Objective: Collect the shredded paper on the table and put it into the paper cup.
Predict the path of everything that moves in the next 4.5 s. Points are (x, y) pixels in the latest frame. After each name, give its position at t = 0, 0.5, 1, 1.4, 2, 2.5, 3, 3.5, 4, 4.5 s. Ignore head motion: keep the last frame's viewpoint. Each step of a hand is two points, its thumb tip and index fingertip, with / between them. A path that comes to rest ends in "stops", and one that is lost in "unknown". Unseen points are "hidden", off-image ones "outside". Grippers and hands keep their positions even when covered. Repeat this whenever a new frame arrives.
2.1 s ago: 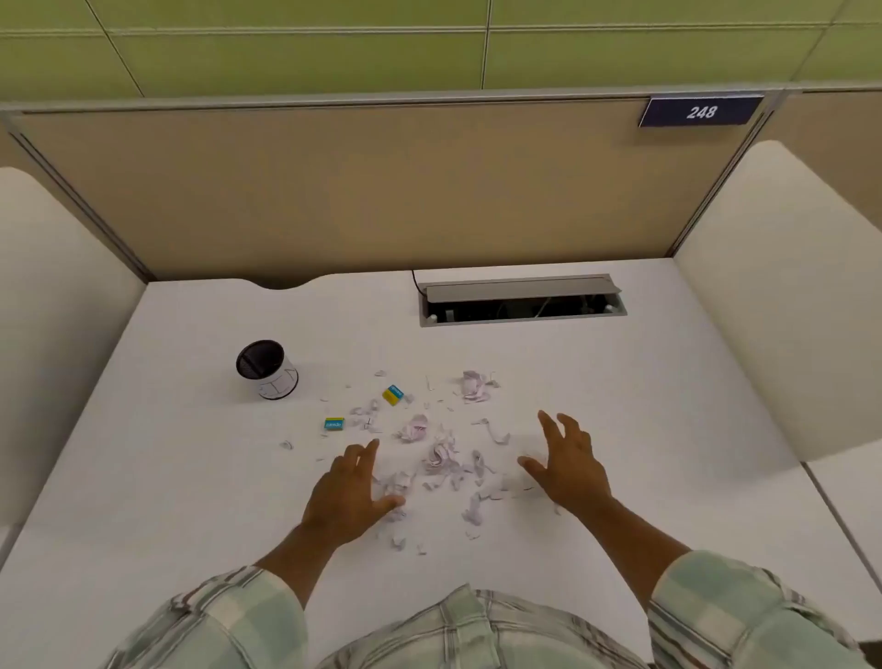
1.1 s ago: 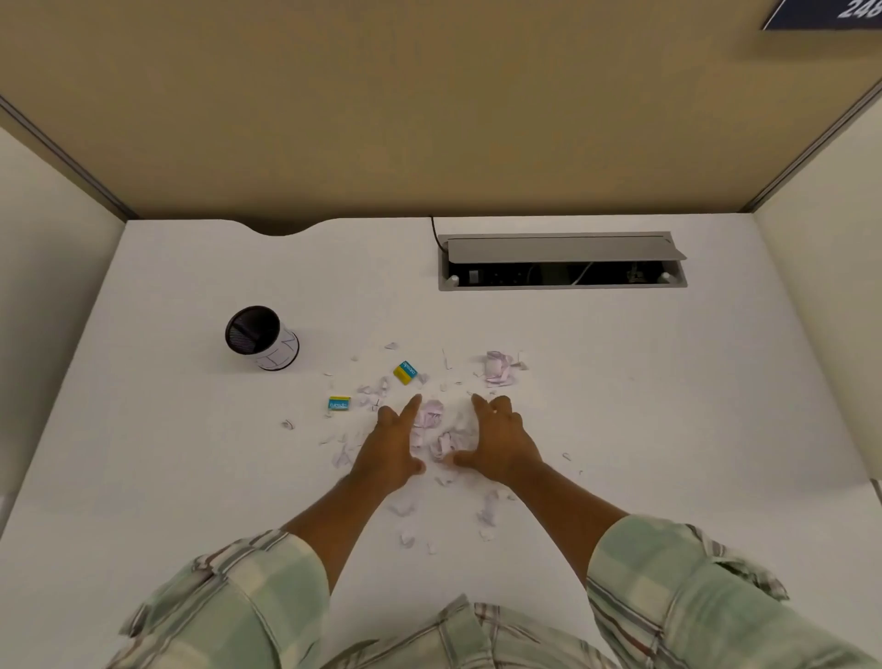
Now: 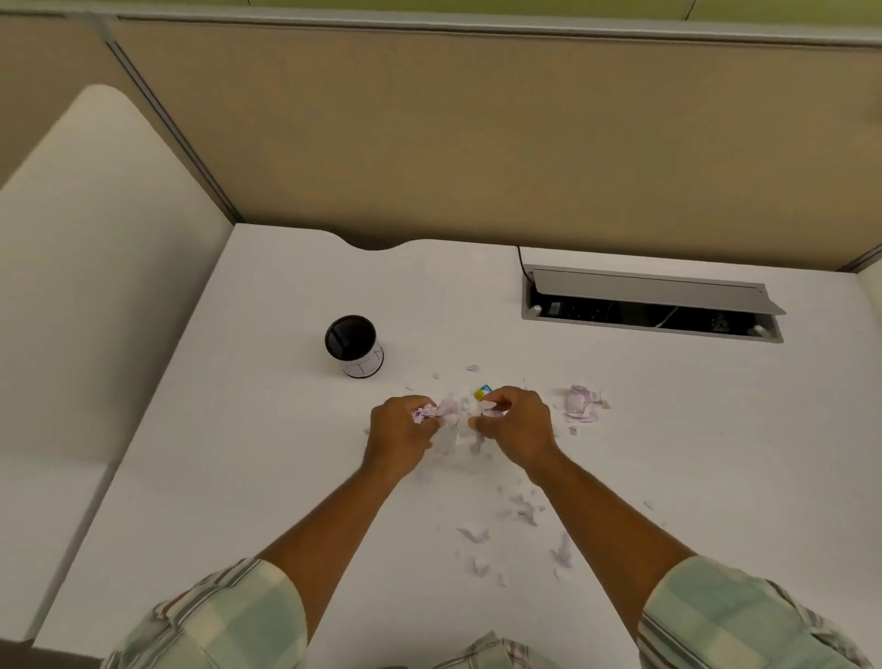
shredded white paper scraps: (452, 412) (370, 330) (369, 332) (367, 329) (365, 328) (374, 331) (358, 337) (439, 450) (439, 450) (456, 425)
blue and yellow paper piece: (419, 418) (419, 418) (419, 418) (419, 418) (419, 418) (419, 418) (419, 418) (419, 418) (419, 418) (437, 424)
left hand: (437, 416)/(434, 417) (354, 329)/(353, 329) (359, 334)/(347, 328) (352, 337)/(339, 334) (337, 342)/(329, 331) (329, 330)/(326, 321) (316, 340)/(326, 332) (329, 360)/(328, 354) (403, 426)/(371, 406) (468, 457)/(437, 411)
right hand: (466, 419)/(478, 405) (374, 345)/(386, 333) (361, 343)/(374, 330) (361, 336)/(372, 322) (362, 319)/(374, 310) (364, 311)/(375, 304) (347, 340)/(347, 325) (409, 348)/(405, 337) (578, 391)/(598, 377) (528, 422)/(542, 395)

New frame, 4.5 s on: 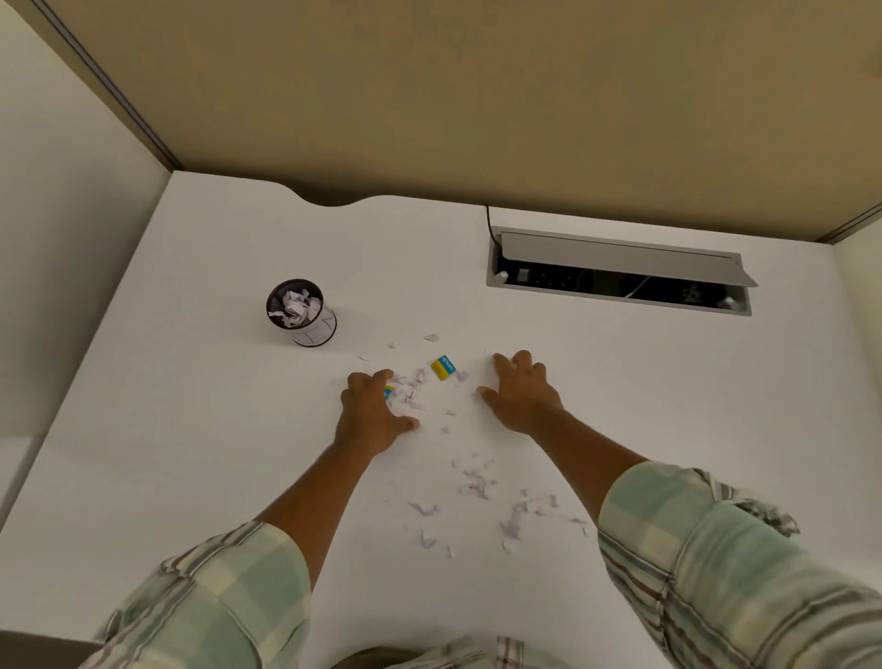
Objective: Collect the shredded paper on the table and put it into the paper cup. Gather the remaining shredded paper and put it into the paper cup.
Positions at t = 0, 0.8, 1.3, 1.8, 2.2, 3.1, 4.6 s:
shredded white paper scraps: (409, 392) (429, 452) (417, 419) (306, 292) (299, 290) (290, 318) (450, 495)
blue and yellow paper piece: (389, 390) (402, 452) (365, 424) (268, 290) (280, 299) hidden (295, 316)
left hand: (418, 425)/(388, 377) (393, 454)/(402, 444) (366, 429)/(370, 424) (272, 294)/(273, 289) (276, 308)/(282, 295) (260, 316)/(262, 298) (377, 474)/(353, 431)
right hand: (482, 390)/(500, 362) (478, 482)/(465, 472) (417, 419)/(422, 406) (311, 286)/(313, 273) (302, 277)/(303, 262) (288, 313)/(286, 318) (607, 492)/(618, 480)

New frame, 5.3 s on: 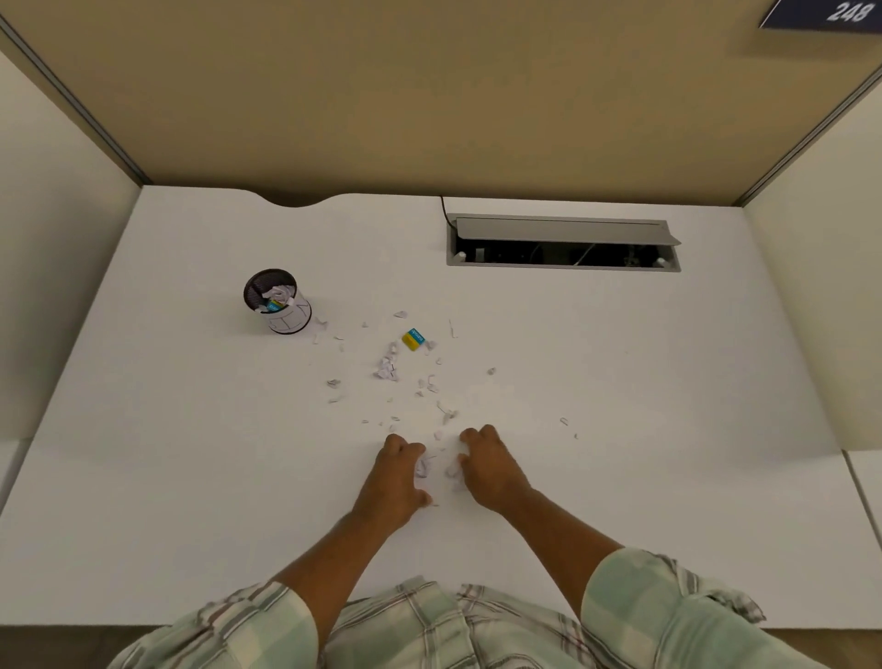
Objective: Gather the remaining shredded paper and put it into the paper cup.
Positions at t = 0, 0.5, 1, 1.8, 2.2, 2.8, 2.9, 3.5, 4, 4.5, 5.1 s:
shredded white paper scraps: (438, 466) (437, 471) (420, 461) (431, 465) (431, 465) (417, 451) (421, 455) (430, 457) (430, 457) (437, 464) (430, 473)
left hand: (437, 497)/(419, 447) (374, 420)/(340, 387) (425, 452)/(396, 411) (359, 335)/(330, 310) (371, 361)/(349, 336) (423, 452)/(401, 415) (426, 458)/(404, 421) (361, 368)/(323, 351) (398, 345)/(384, 318) (432, 431)/(426, 399) (429, 501)/(404, 429)
right hand: (463, 456)/(465, 441) (494, 395)/(504, 367) (435, 452)/(437, 411) (386, 330)/(396, 297) (372, 363)/(372, 332) (419, 455)/(418, 416) (424, 459)/(423, 420) (404, 337)/(402, 304) (419, 348)/(417, 319) (439, 431)/(436, 399) (463, 511)/(439, 432)

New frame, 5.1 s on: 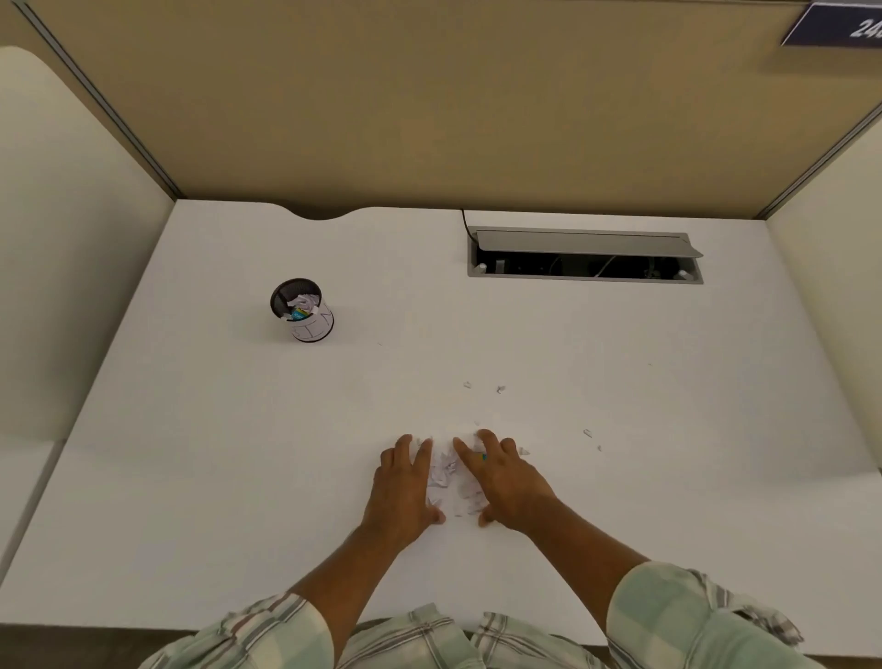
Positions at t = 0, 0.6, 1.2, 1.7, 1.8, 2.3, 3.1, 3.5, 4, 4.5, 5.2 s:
shredded white paper scraps: (452, 481) (441, 480) (396, 415) (296, 295) (288, 282) (291, 292) (309, 305) (327, 304) (434, 478) stops
left hand: (452, 510)/(426, 436) (434, 481)/(431, 484) (388, 420)/(383, 423) (294, 293)/(287, 295) (289, 282)/(281, 287) (267, 296)/(276, 289) (293, 295)/(297, 300) (317, 288)/(314, 294) (306, 304)/(302, 301) (296, 290)/(304, 296) (272, 287)/(291, 286)
right hand: (486, 522)/(462, 440) (454, 474)/(451, 472) (394, 422)/(403, 420) (294, 299)/(304, 297) (287, 286)/(296, 286) (293, 301)/(296, 290) (347, 298)/(335, 293) (379, 330)/(368, 326) (394, 356)/(380, 348) (396, 359)/(387, 353) (416, 389)/(393, 355)

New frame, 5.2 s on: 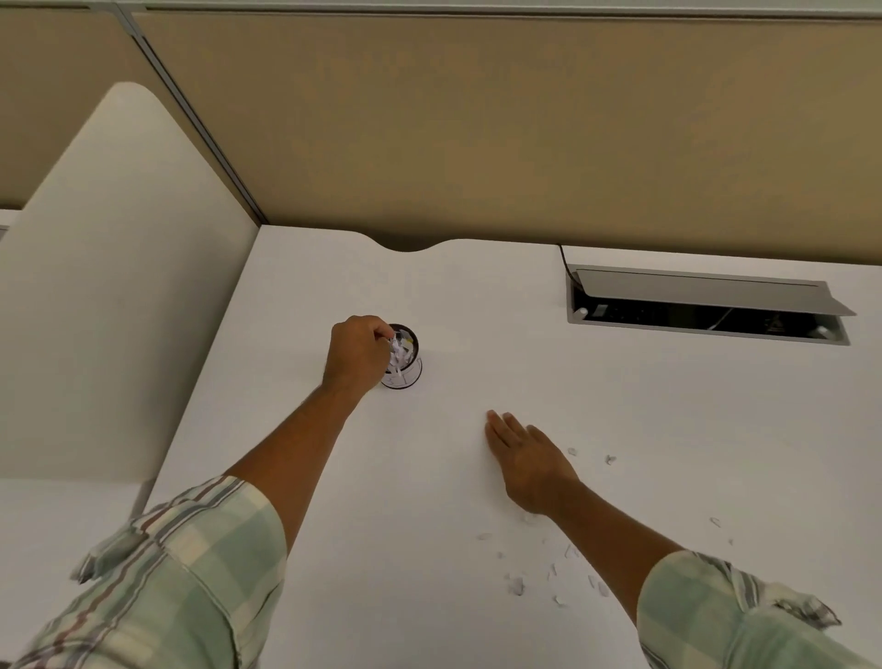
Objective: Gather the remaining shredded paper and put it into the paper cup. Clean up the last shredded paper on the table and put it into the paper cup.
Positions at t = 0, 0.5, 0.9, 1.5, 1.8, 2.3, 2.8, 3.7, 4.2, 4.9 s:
shredded white paper scraps: (537, 566) (537, 566) (537, 566) (571, 553) (572, 559) (565, 564) (560, 555) (556, 550) (559, 584) (558, 584)
left hand: (371, 340)/(389, 339) (473, 442)/(478, 432) (477, 537)/(470, 517) (544, 572)/(540, 550) (557, 578)/(558, 574) (517, 603)/(518, 592) (530, 559)/(529, 546) (575, 551)/(548, 515) (557, 607)/(551, 571) (554, 586)/(553, 599)
right hand: (517, 457)/(491, 415) (577, 551)/(545, 499) (726, 534)/(721, 514) (659, 563)/(634, 547) (620, 571)/(603, 559) (621, 598)/(622, 584) (604, 547)/(596, 541) (601, 522)/(582, 507) (582, 598)/(571, 560) (578, 585)/(573, 593)

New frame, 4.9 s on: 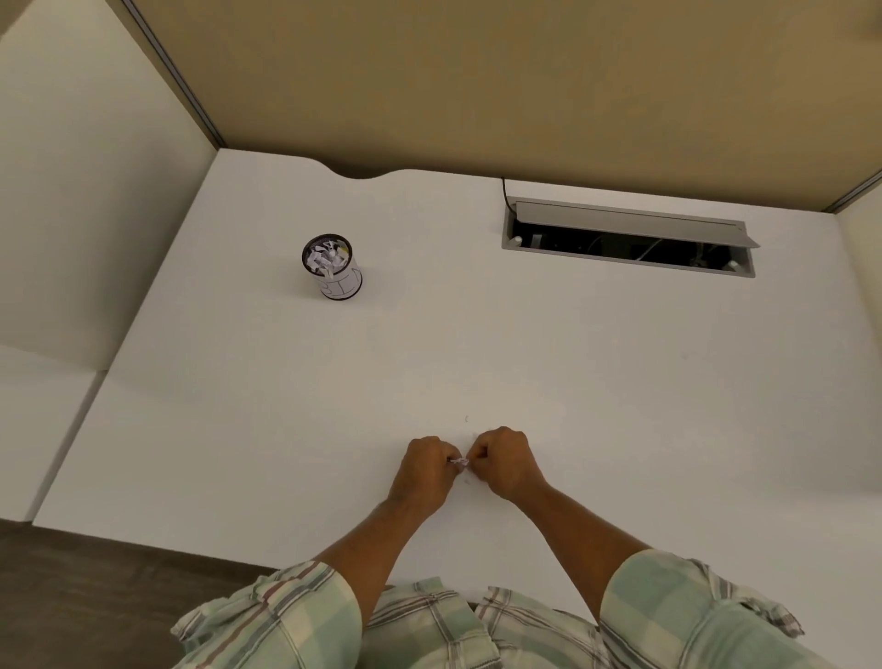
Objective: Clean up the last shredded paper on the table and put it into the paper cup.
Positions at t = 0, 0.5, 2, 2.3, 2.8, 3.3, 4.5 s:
shredded white paper scraps: (462, 462) (399, 368) (326, 255) stops
left hand: (458, 462)/(456, 473) (402, 368)/(399, 377) (315, 253)/(323, 254) (371, 335)/(373, 333) (406, 403)/(399, 385) (408, 399)/(406, 399) (469, 413)/(468, 415)
right hand: (478, 462)/(473, 468) (407, 373)/(409, 370) (375, 261)/(366, 259) (423, 337)/(416, 340) (433, 381)/(432, 381) (460, 377)/(456, 384) (497, 429)/(493, 430)

